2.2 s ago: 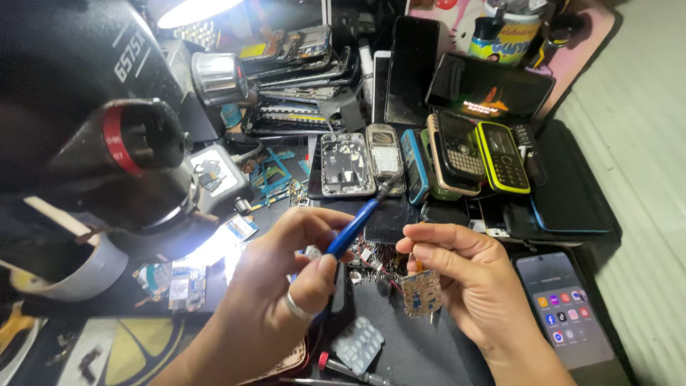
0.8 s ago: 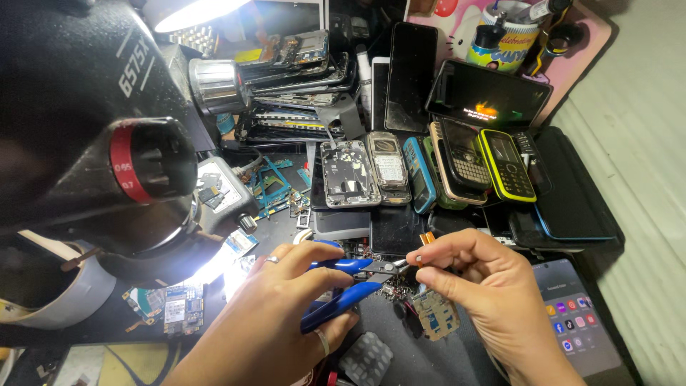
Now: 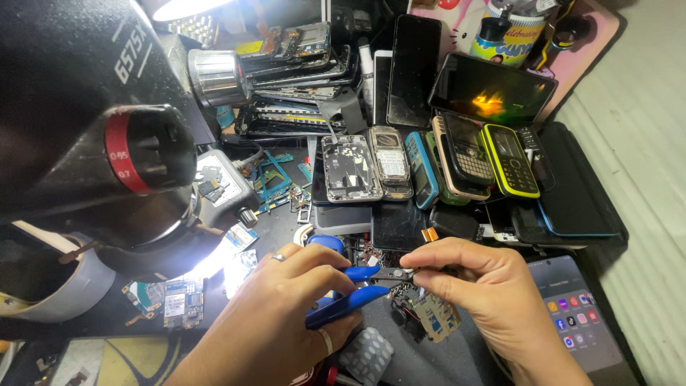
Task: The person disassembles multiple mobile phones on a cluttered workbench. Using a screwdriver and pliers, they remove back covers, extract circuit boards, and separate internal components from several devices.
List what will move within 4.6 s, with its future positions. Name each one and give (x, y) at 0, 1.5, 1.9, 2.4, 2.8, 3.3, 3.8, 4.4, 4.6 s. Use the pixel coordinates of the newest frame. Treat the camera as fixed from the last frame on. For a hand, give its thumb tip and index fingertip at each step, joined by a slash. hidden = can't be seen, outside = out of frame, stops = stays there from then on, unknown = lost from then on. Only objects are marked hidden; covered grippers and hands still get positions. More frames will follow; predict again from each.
blue-handled cutting pliers: (354, 288) (363, 287) (366, 285) (360, 280) (394, 350) (405, 374) outside outside (162, 359)
small phone circuit board: (434, 315) (434, 321) (439, 323) (447, 322) (441, 323) (434, 324) (426, 325) (427, 321) (427, 316)
small black speaker with red wires: (405, 315) (399, 313) (399, 317) (414, 312) (408, 316) (400, 320) (393, 324) (391, 316) (388, 313)
left hand: (351, 330)/(345, 301) (342, 313)/(350, 271) (337, 304)/(345, 273) (337, 293)/(346, 254) (375, 327)/(387, 296) (386, 347)/(403, 310) outside/(92, 358) outside/(38, 361) (147, 384)/(157, 326)
right hand: (422, 281)/(412, 265) (427, 287)/(415, 273) (430, 288)/(415, 268) (434, 283)/(424, 253) (409, 320)/(390, 299) (412, 306)/(401, 288) (423, 283)/(422, 274) (426, 271)/(423, 259) (426, 265)/(424, 252)

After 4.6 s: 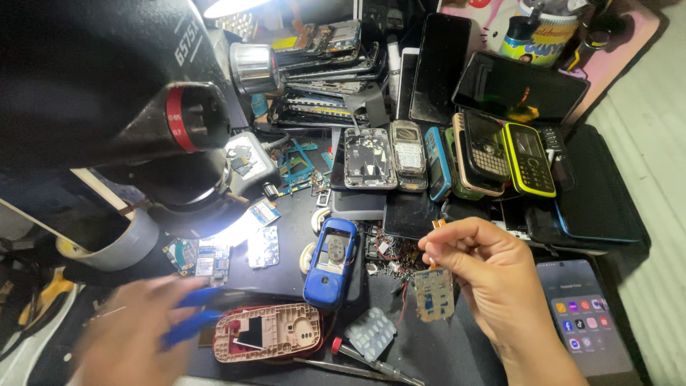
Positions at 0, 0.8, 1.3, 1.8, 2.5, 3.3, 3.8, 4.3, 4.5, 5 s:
blue-handled cutting pliers: (196, 312) (388, 228) (371, 236) (388, 259) (416, 281) (411, 279) (408, 277) (409, 276) (409, 275) (411, 267)
small phone circuit board: (434, 295) (421, 249) (459, 237) (469, 244) (482, 244) (472, 245) (467, 246) stops
left hand: (182, 332)/(194, 283) (400, 249)/(396, 218) (373, 259)/(356, 237) (382, 281)/(369, 285) (402, 315)/(413, 301) (411, 299)/(410, 313) (411, 296)/(415, 303) (417, 298)/(417, 304) (415, 296)/(421, 286) (417, 289)/(419, 256)
right hand: (436, 247)/(436, 236) (426, 261)/(410, 238) (471, 220)/(457, 224) (477, 227)/(478, 229) (487, 227)/(488, 225) (476, 230)/(472, 228) (473, 229)/(465, 228) (471, 228)/(465, 229) (467, 228)/(465, 231) (472, 232)/(470, 233)

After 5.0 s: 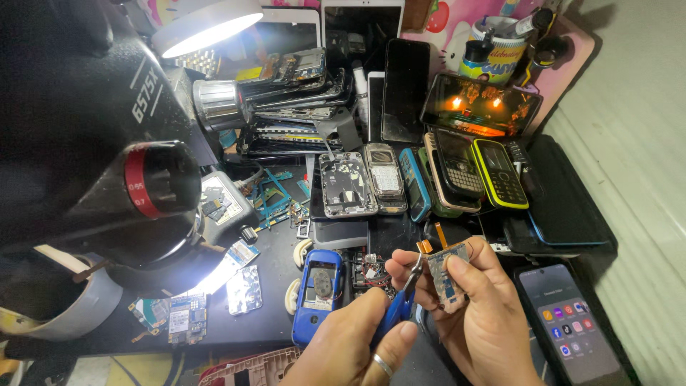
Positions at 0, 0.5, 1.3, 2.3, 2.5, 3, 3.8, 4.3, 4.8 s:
blue-handled cutting pliers: (399, 307) (401, 308) (400, 307) (307, 255) (287, 252) (294, 284) (342, 286) (374, 310) (386, 315)
small phone circuit board: (450, 277) (450, 277) (452, 283) (533, 247) (479, 281) (416, 340) (420, 257) (437, 256) (444, 261)
small black speaker with red wires: hidden hidden hidden (469, 273) (435, 313) (370, 361) (366, 358) hidden hidden
left hand: (408, 331)/(406, 292) (413, 329)/(406, 299) (416, 328)/(395, 297) (336, 303)/(345, 250) (327, 307)/(316, 244) (329, 295)/(313, 246) (353, 314)/(357, 261) (378, 351)/(391, 335) (389, 341)/(400, 335)
right hand: (453, 257)/(452, 259) (456, 259)/(451, 258) (459, 263)/(455, 260) (546, 229)/(531, 240) (482, 258)/(470, 263) (402, 329)/(403, 338) (431, 257)/(417, 246) (447, 253)/(441, 246) (450, 257)/(453, 255)

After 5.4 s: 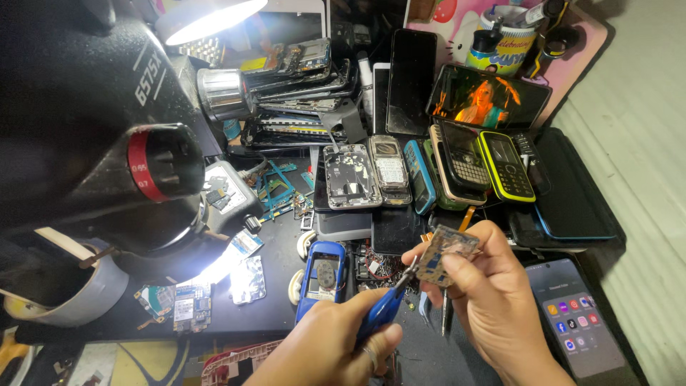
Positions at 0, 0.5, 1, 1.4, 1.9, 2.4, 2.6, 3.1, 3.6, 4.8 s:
blue-handled cutting pliers: (386, 307) (388, 303) (391, 303) (392, 305) (392, 307) (391, 307) (396, 310) (400, 314) (351, 339) (345, 275)
small phone circuit board: (447, 256) (451, 255) (452, 256) (456, 256) (456, 258) (455, 260) (459, 257) (454, 255) (427, 275) (416, 271)
left hand: (398, 335)/(393, 300) (398, 331)/(389, 289) (397, 329)/(385, 290) (400, 327)/(384, 305) (403, 328)/(393, 306) (399, 326)/(393, 308) (398, 339)/(386, 334) (417, 344)/(411, 364) (356, 367)/(351, 357) (328, 296)/(367, 252)
right hand: (453, 253)/(460, 255) (458, 252)/(460, 251) (458, 252)/(461, 251) (462, 252)/(466, 249) (462, 254)/(464, 253) (460, 258)/(467, 253) (464, 255)/(467, 251) (461, 254)/(458, 244) (434, 267)/(420, 264) (417, 262)/(425, 263)

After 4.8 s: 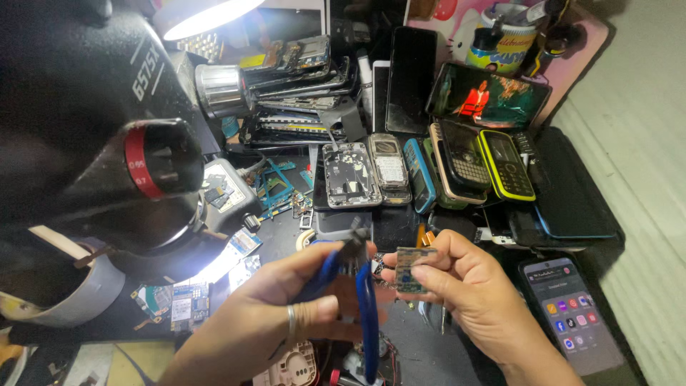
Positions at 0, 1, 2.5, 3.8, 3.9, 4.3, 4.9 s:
blue-handled cutting pliers: (345, 277) (305, 253) (334, 269) (360, 291) (365, 295) (364, 292) (354, 278)
small phone circuit board: (416, 272) (411, 280) (405, 289) (403, 272) (401, 278) (398, 292) (402, 277)
left hand: (328, 298)/(367, 254) (356, 287)/(342, 253) (364, 299)/(354, 269) (346, 312)/(370, 264) (368, 317)/(372, 274) (347, 310)/(368, 270) (353, 301)/(357, 256)
right hand: (416, 264)/(424, 264) (417, 293)/(429, 280) (393, 296)/(389, 282) (455, 227)/(390, 240) (443, 232)/(381, 246) (402, 285)/(374, 257) (416, 268)/(403, 256)

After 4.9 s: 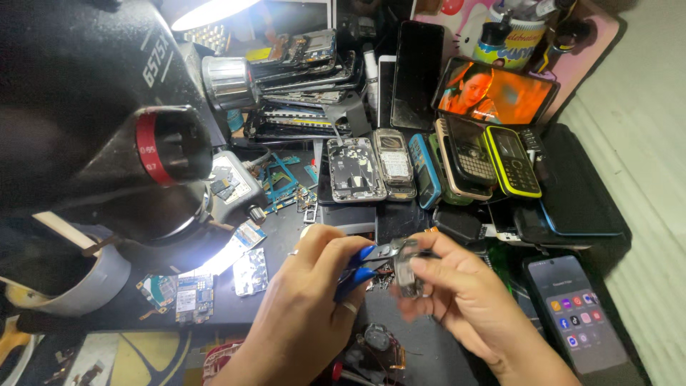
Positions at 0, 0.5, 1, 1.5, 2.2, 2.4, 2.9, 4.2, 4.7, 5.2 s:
blue-handled cutting pliers: (359, 268) (371, 288) (364, 274) (367, 272) (363, 279) (362, 276) (367, 283) (377, 284) (376, 283) (380, 288)
small phone circuit board: (407, 269) (419, 243) (417, 243) (416, 243) (410, 243) (411, 241) (412, 244) (427, 245) stops
left hand: (358, 292)/(363, 247) (375, 314)/(369, 262) (369, 305)/(360, 268) (370, 302)/(363, 266) (378, 301)/(367, 258) (378, 297)/(359, 263) (385, 305)/(367, 269) (395, 309)/(376, 268) (396, 304)/(377, 268) (397, 310)/(377, 274)
right hand: (421, 260)/(408, 249) (439, 239)/(415, 219) (435, 241)/(417, 220) (433, 244)/(416, 227) (424, 256)/(414, 215) (421, 255)/(413, 214) (413, 269)/(416, 211) (420, 269)/(441, 215) stops

